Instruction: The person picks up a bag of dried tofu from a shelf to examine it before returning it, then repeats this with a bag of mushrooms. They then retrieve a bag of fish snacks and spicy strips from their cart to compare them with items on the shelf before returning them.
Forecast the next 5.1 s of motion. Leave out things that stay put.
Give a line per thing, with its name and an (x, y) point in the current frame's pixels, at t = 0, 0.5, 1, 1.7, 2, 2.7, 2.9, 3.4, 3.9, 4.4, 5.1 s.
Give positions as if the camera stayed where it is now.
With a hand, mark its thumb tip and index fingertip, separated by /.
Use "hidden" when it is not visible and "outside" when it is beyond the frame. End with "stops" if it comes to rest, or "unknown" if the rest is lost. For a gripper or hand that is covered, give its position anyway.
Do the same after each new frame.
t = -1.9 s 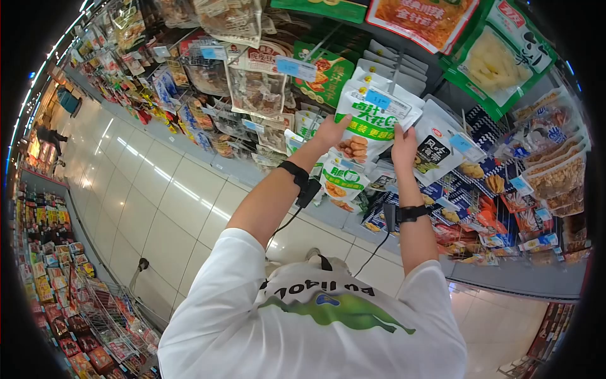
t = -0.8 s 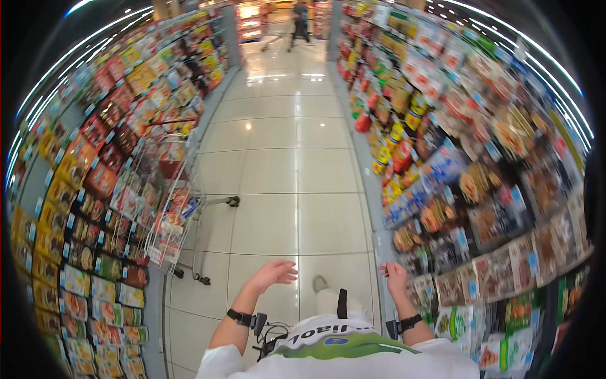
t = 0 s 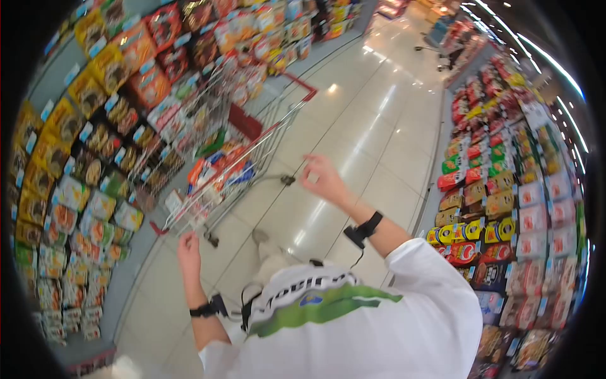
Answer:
white and red dried tofu bag: (204, 196) (204, 196) (204, 196) (194, 194) (191, 169) (211, 122) (267, 120) (419, 143) (416, 94) (420, 58) (381, 14)
left hand: (195, 236)/(193, 234) (182, 196)/(181, 195) (178, 196)/(181, 200) (174, 194)/(179, 198) (174, 192)/(177, 197) (221, 142)/(211, 127) (266, 135)/(262, 118) (416, 143)/(413, 141) (410, 95)/(409, 94) (412, 50)/(412, 51) (380, 18)/(378, 17)
right hand: (303, 181)/(309, 178) (268, 60)/(270, 62) (231, 148)/(232, 154) (199, 185)/(206, 181) (193, 159)/(192, 161) (259, 138)/(253, 130) (305, 136)/(301, 119) (421, 156)/(425, 149) (421, 104)/(421, 103) (424, 70)/(424, 70) (390, 23)/(389, 23)

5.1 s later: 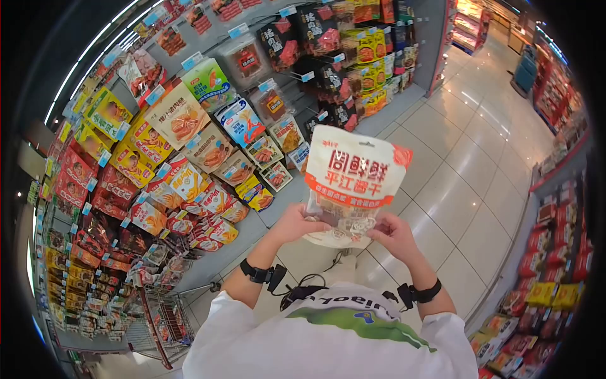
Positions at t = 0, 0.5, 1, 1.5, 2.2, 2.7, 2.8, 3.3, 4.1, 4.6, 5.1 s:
white and red dried tofu bag: (350, 189) (339, 100) (325, 78) (310, 102) (276, 196) (225, 251) (202, 259) (160, 277) outside outside hidden
left hand: (326, 228)/(328, 216) (332, 121)/(339, 120) (336, 81)/(347, 86) (331, 109)/(320, 110) (312, 232)/(307, 234) (255, 271)/(251, 269) (235, 277)/(232, 277) (179, 295)/(180, 292) outside outside unknown
right hand: (371, 232)/(372, 224) (372, 91)/(355, 93) (337, 78)/(331, 81) (315, 97)/(314, 101) (256, 214)/(260, 219) (212, 258)/(216, 270) (208, 236)/(212, 250) (187, 275)/(179, 276) outside outside outside

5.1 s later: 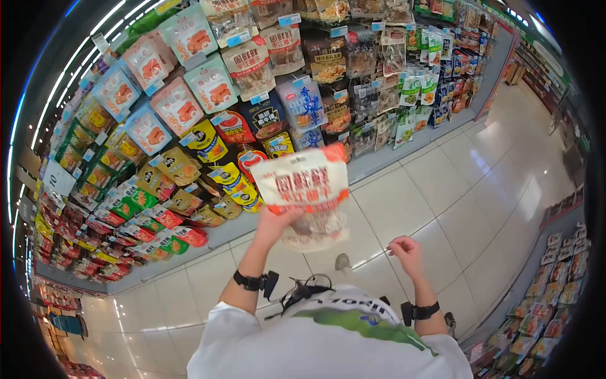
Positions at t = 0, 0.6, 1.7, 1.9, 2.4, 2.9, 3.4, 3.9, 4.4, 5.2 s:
white and red dried tofu bag: (306, 199) (319, 89) (299, 55) (282, 74) (281, 80) (281, 86) (287, 88) (284, 87) (293, 82) (289, 81)
left hand: (301, 214)/(298, 202) (306, 110)/(299, 108) (277, 78)/(273, 80) (260, 96)/(259, 97) unknown
right hand: (391, 248)/(391, 247) (424, 143)/(421, 146) (332, 88)/(329, 91) (325, 95)/(324, 99) (327, 105)/(323, 108) (364, 106)/(361, 108) (371, 109)/(368, 110) (368, 111)/(365, 112) (375, 114)/(371, 115) (372, 114)/(368, 116)

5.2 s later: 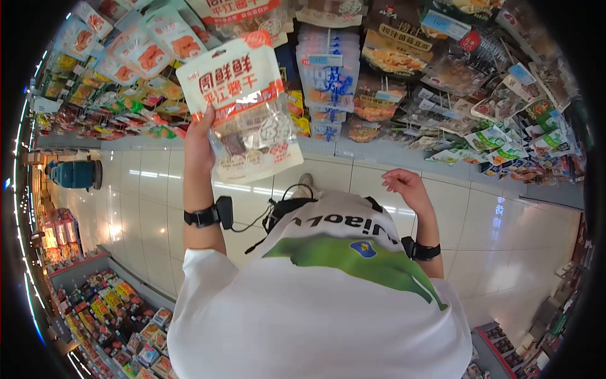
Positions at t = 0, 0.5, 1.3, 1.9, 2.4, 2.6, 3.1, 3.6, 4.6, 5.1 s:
white and red dried tofu bag: (241, 109) (241, 106) (303, 52) (322, 25) (321, 21) (322, 18) outside outside stops
left hand: (207, 107)/(214, 98) (210, 107)/(218, 100) (274, 43)/(278, 41) (293, 20)/(298, 15) (300, 14)/(304, 12) (299, 12)/(303, 10) outside (310, 154)/(303, 139) outside outside/(282, 375)
right hand: (390, 181)/(384, 178) (389, 180)/(385, 178) (395, 185)/(390, 183) (404, 205)/(400, 202) (401, 201)/(397, 198) (400, 202)/(396, 197) (395, 198)/(390, 195) (411, 204)/(408, 204) (249, 364)/(252, 359) outside

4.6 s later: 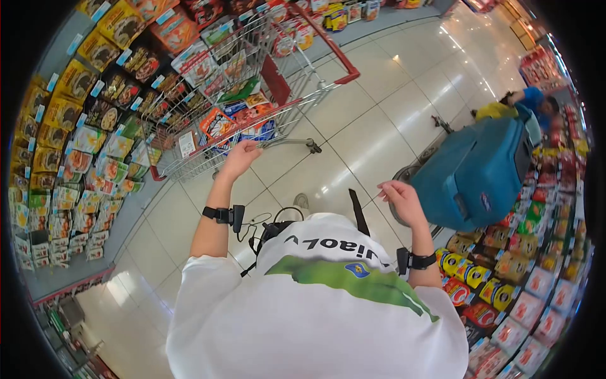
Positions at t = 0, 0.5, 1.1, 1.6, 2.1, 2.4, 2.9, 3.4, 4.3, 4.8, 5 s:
green mushroom tofu snack bag: (241, 91) (241, 91) (241, 91) (241, 91) (228, 98) (237, 101) (214, 116) (316, 61) (441, 85) (480, 90) (492, 90)
left hand: (261, 151)/(255, 144) (269, 113)/(262, 123) (295, 112)/(276, 125) (297, 100)/(280, 105) (296, 98)/(279, 99) (292, 94)/(275, 95) (297, 99)/(280, 100) (415, 14)/(392, 27) (469, 46)/(472, 58) (487, 46)/(492, 57) (497, 50)/(498, 56)
right hand: (384, 187)/(379, 190) (359, 44)/(357, 37) (344, 13)/(341, 16) outside/(270, 0) (222, 87)/(227, 89) (235, 92)/(245, 101) (220, 95)/(223, 98) (379, 24)/(373, 35) (442, 45)/(445, 57) (481, 53)/(484, 61) (494, 62)/(498, 73)

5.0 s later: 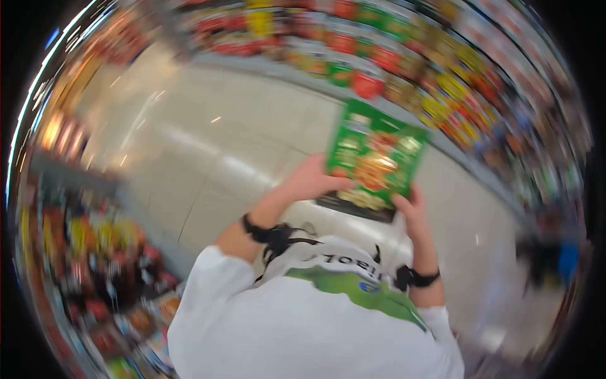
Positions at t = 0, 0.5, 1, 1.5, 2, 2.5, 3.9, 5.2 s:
green mushroom tofu snack bag: (373, 161) (288, 123) (242, 136) (248, 187) (352, 318) (467, 301) (541, 281) (570, 228)
left hand: (352, 188)/(352, 176) (275, 144)/(269, 139) (253, 133)/(246, 140) (295, 190)/(277, 201) (408, 318)/(403, 326) (487, 295)/(488, 295) (553, 267)/(552, 266) (575, 233)/(574, 229)
right hand: (393, 197)/(396, 178) (294, 119)/(291, 106) (273, 124)/(258, 122) (282, 169)/(265, 171) (371, 306)/(358, 319) (455, 323)/(455, 325) (547, 289)/(546, 289) (572, 245)/(571, 241)

